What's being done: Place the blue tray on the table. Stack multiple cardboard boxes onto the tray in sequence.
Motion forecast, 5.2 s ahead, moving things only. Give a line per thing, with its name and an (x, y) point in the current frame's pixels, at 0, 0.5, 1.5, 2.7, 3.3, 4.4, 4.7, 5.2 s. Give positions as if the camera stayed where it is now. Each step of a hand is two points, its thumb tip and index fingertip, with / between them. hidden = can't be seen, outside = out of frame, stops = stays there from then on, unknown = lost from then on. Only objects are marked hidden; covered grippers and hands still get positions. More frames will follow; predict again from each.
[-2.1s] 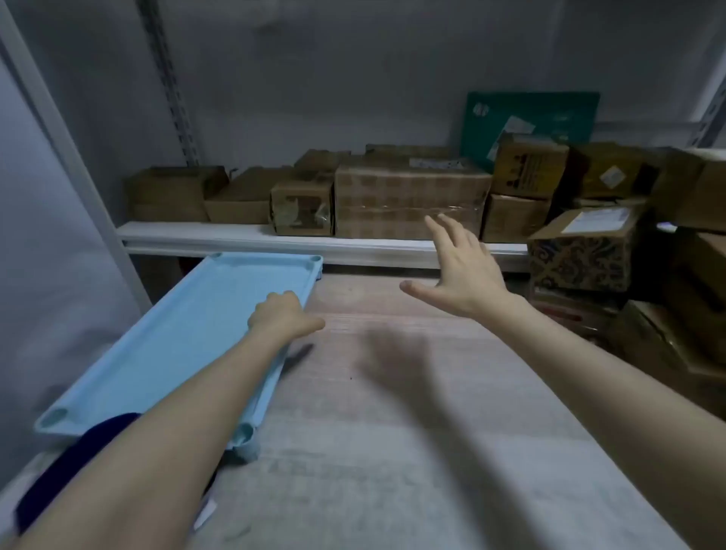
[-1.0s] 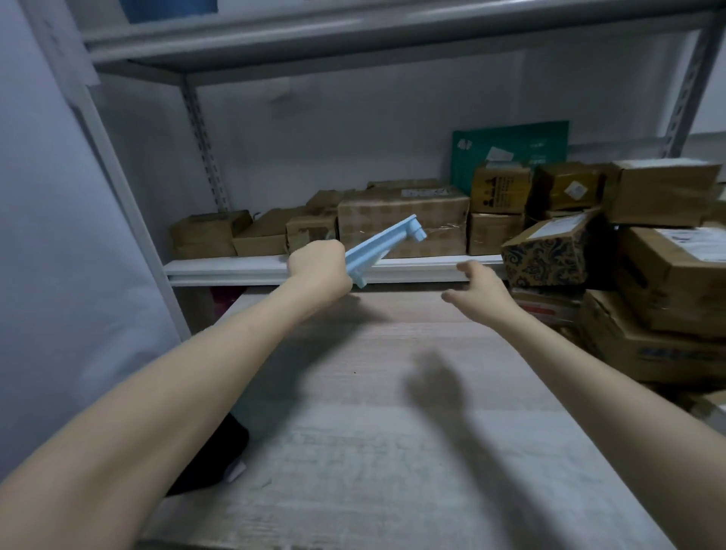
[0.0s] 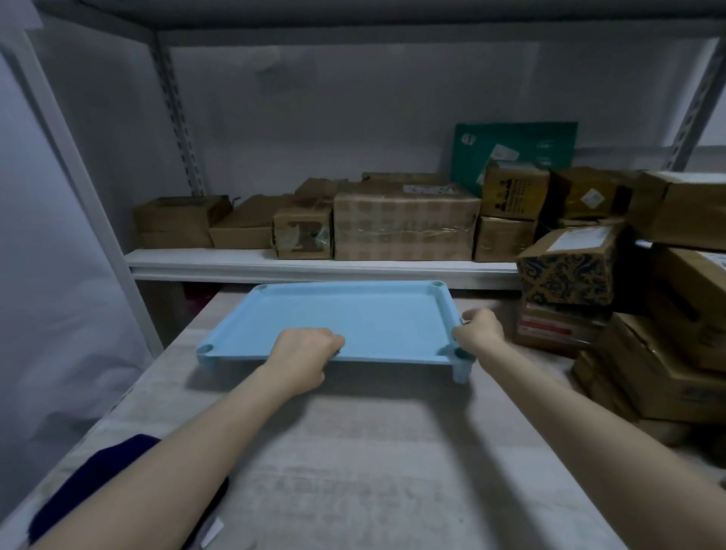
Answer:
light blue plastic tray: (338, 325) (390, 330) (403, 349) stops
small cardboard box with pale label: (681, 208) (681, 208) (681, 208) (474, 214) (419, 260) (414, 263) (413, 290) (376, 267)
left hand: (314, 354)/(327, 353) (383, 360)/(403, 357) (482, 312)/(469, 311) (475, 233)/(422, 224) (401, 244)/(388, 247) (372, 246)/(392, 268) (371, 268)/(376, 292) (356, 240)/(363, 263)
right hand: (463, 333)/(464, 320) (515, 337)/(517, 330) (604, 222)/(659, 159) (548, 170)/(521, 205) (472, 236)/(456, 267) (459, 289)/(462, 242) (452, 292)/(454, 254) (403, 329)/(430, 246)

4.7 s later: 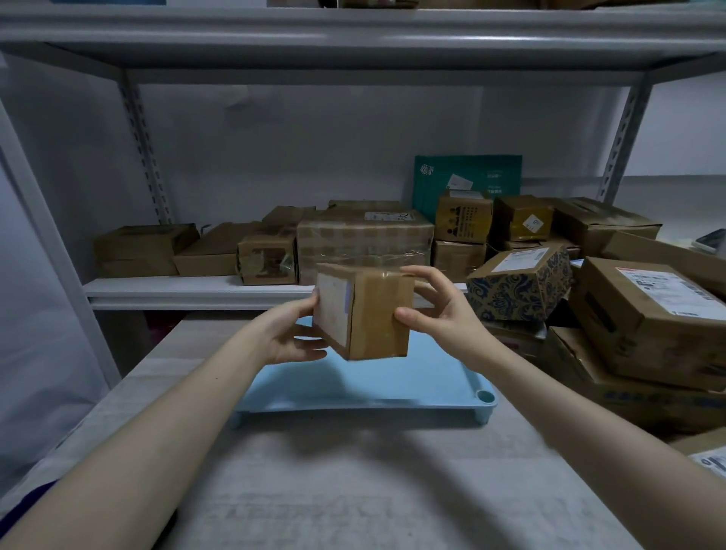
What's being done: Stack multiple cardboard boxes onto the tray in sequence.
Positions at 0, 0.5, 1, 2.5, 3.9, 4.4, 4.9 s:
small cardboard box with pale label: (363, 311) (317, 290) (302, 277) (311, 337) stops
cardboard box with red-marked label and dark stripe: (656, 320) (656, 320) (656, 320) (656, 320) (494, 270) (413, 316) (369, 299)
left hand: (325, 291)/(333, 314) (309, 265)/(319, 287) (257, 278)/(260, 297) (397, 303)/(393, 291) (433, 298)/(434, 287) (371, 297)/(363, 302) (329, 282)/(329, 298)
right hand: (395, 311)/(397, 276) (352, 348)/(378, 269) (349, 274)/(355, 290) (456, 276)/(464, 287) (535, 266)/(538, 250) (483, 300)/(445, 336) (447, 281)/(426, 318)

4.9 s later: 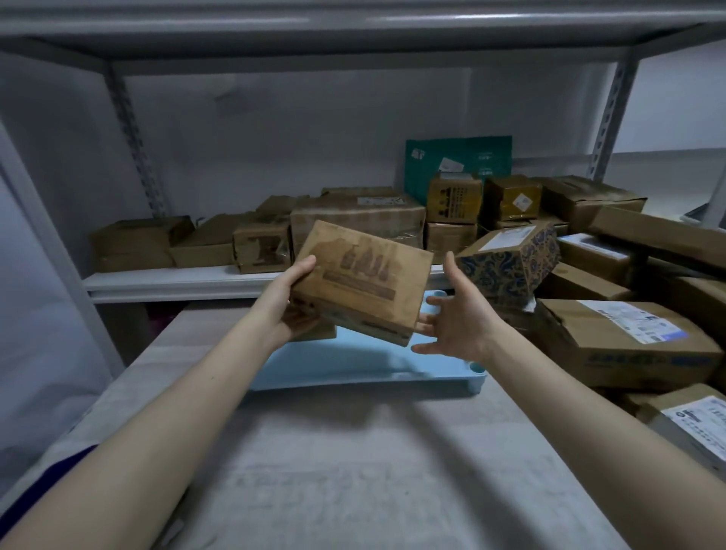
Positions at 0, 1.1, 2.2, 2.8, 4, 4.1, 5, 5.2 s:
cardboard box with red-marked label and dark stripe: (363, 280) (325, 286) (340, 299) (306, 331) (299, 338) stops
cardboard box with blue lettering: (624, 342) (624, 342) (624, 342) (624, 342) (624, 342) (624, 342) (645, 342) (637, 344)
left hand: (322, 262)/(323, 278) (256, 239)/(297, 287) (269, 316)/(277, 289) (251, 295)/(259, 312) (319, 318)/(326, 312) (319, 318)/(326, 314) (511, 326)/(515, 328) (529, 339)/(530, 342)
right hand: (435, 256)/(418, 294) (373, 324)/(392, 247) (375, 320)/(393, 270) (345, 354)/(356, 289) (336, 335)/(347, 308) (349, 333)/(356, 308) (557, 374)/(559, 307) (586, 394)/(572, 313)

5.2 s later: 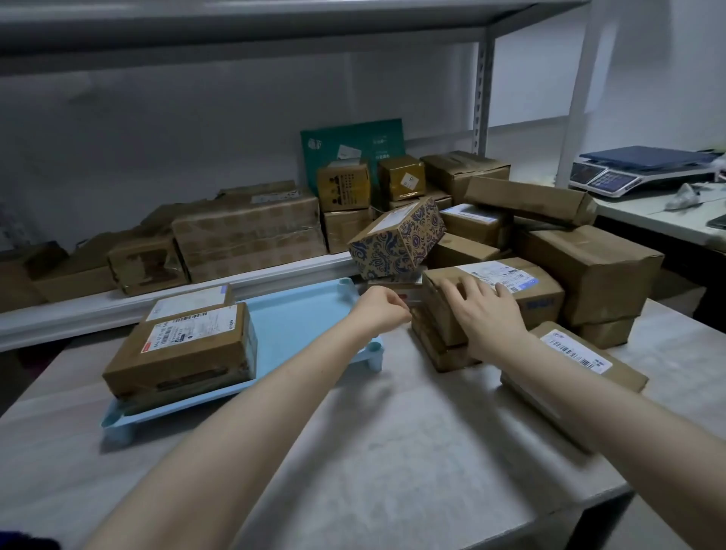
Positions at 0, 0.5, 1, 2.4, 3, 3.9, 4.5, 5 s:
cardboard box with blue lettering: (496, 297) (491, 294) (442, 289) (289, 283) (258, 272) (223, 270) (207, 261) (184, 253)
left hand: (407, 311)/(411, 313) (397, 311)/(399, 313) (386, 324)/(386, 302) (268, 266)/(279, 272) (194, 231)/(230, 251) (170, 246)/(190, 269) (196, 277)/(162, 245) (93, 290)/(93, 280)
right hand: (465, 349)/(445, 279) (478, 342)/(452, 287) (440, 326)/(428, 261) (331, 248)/(323, 258) (252, 279)/(281, 277) (262, 270)/(251, 290) (242, 267)/(195, 303) (220, 249)/(208, 271)

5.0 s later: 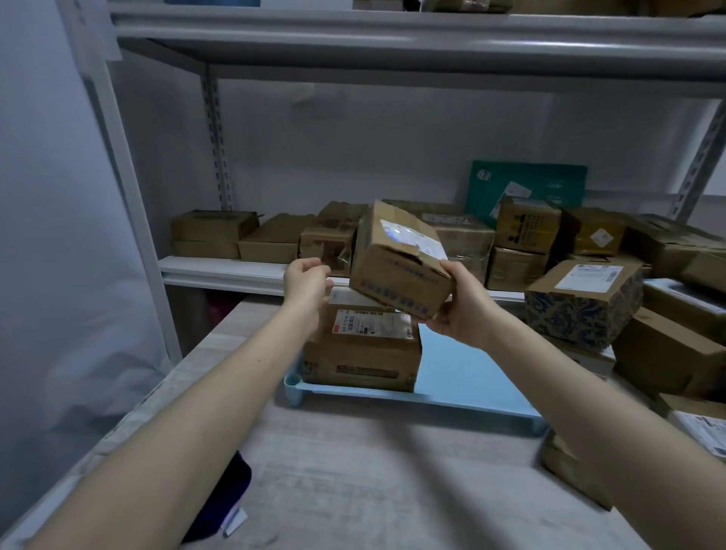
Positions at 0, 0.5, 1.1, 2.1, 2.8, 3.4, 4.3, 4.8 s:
cardboard box with blue lettering: (400, 259) (358, 291) (357, 291) stops
blue floral patterned box: (583, 299) (583, 299) (583, 299) (586, 298) (547, 270) (496, 272) (503, 302) (504, 314)
left hand: (323, 269)/(321, 261) (329, 276)/(327, 276) (336, 266)/(332, 252) (506, 300)/(512, 291) (502, 289)/(498, 277) (521, 238)/(458, 267) (525, 308)/(485, 230) (509, 262)/(496, 249)
right hand: (437, 265)/(417, 281) (386, 272)/(378, 297) (414, 270)/(411, 279) (595, 290)/(628, 330) (552, 289)/(596, 289) (523, 337)/(531, 280) (516, 337)/(524, 302) (504, 302)/(519, 278)

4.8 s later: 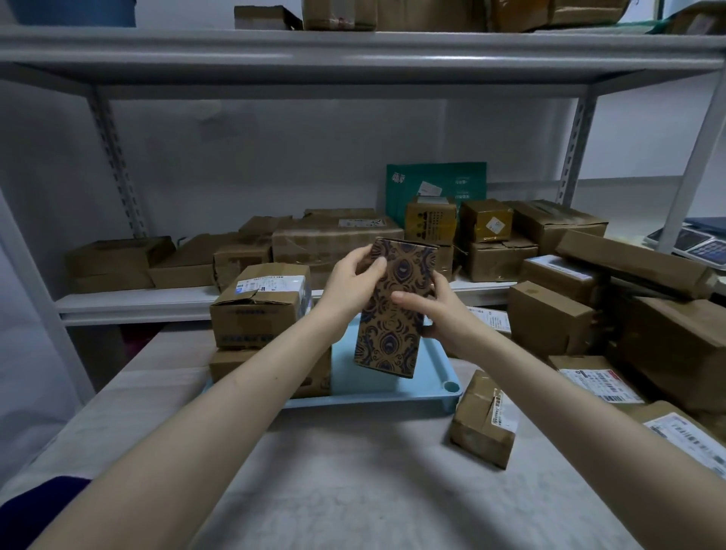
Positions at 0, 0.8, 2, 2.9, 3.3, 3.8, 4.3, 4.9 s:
blue floral patterned box: (395, 306) (431, 295) (394, 268) (344, 298) (349, 301) (344, 291) stops
long flat cardboard box: (635, 263) (635, 263) (635, 263) (635, 263) (635, 263) (635, 263) (641, 255) (578, 203)
left hand: (386, 258)/(380, 247) (381, 278)/(364, 294) (360, 254)/(346, 243) (306, 288)/(305, 277) (354, 281)/(352, 267) (431, 303)/(431, 294) (468, 296)/(465, 288) (463, 290)/(458, 280)
right hand: (386, 295)/(408, 271) (468, 265)/(442, 277) (409, 278)/(400, 277) (357, 317)/(362, 292) (410, 307)/(411, 289) (500, 307)/(507, 287) (602, 265)/(616, 220) (559, 227)/(571, 190)

